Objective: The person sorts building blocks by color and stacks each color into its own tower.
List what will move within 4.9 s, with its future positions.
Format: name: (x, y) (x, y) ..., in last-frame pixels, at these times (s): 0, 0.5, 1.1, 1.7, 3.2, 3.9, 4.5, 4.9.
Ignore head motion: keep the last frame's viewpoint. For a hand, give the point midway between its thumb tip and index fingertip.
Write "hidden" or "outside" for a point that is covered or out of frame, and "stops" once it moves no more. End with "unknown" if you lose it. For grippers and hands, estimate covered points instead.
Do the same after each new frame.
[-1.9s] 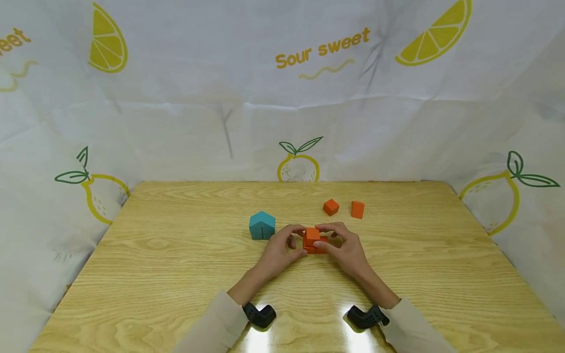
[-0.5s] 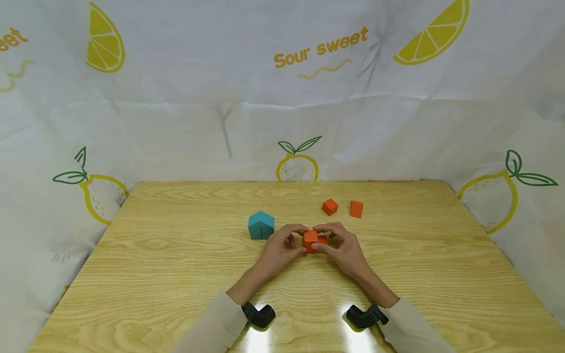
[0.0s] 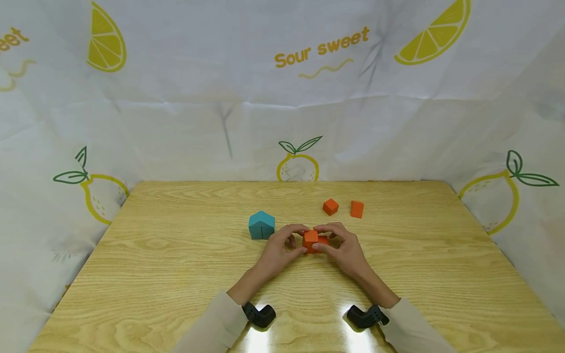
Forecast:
right hand: (322, 238) (321, 239) (334, 225) (342, 215) (339, 207) (340, 208) (340, 211) (341, 217)

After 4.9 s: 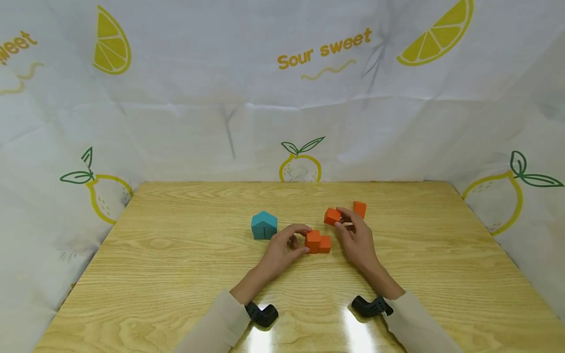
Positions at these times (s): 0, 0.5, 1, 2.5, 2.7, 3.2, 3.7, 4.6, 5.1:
orange cube block: (332, 217) (333, 225) (330, 234) stops
right hand: (343, 217) (345, 226) (341, 234) (338, 238) (338, 238) (337, 239) (352, 225) (368, 209) (368, 208)

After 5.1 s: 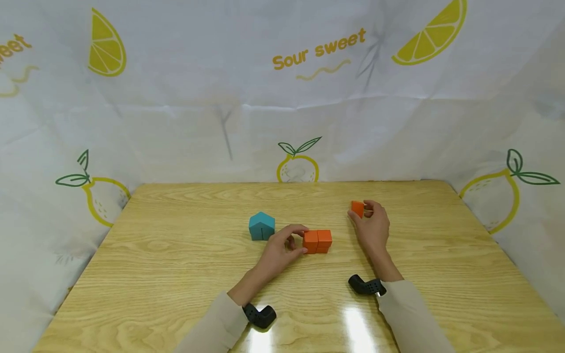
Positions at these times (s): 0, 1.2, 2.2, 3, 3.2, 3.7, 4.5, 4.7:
orange triangular block: (358, 209) (356, 210) (348, 209) (338, 207) (334, 208) (328, 217) (319, 232) (319, 232)
right hand: (365, 207) (365, 210) (358, 209) (350, 207) (346, 208) (340, 219) (329, 233) (329, 233)

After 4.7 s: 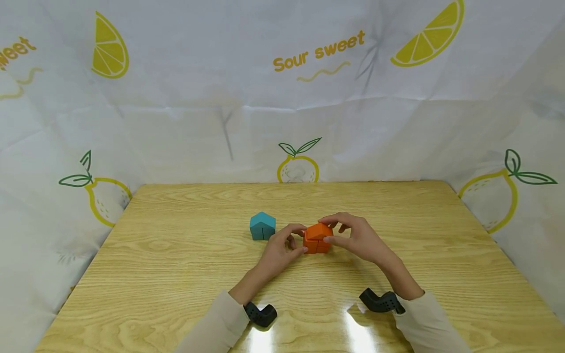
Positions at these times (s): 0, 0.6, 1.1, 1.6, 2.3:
left hand: (314, 239) (314, 240) (314, 240) (315, 242) (307, 255)
right hand: (329, 232) (328, 234) (327, 234) (332, 223) (343, 235)

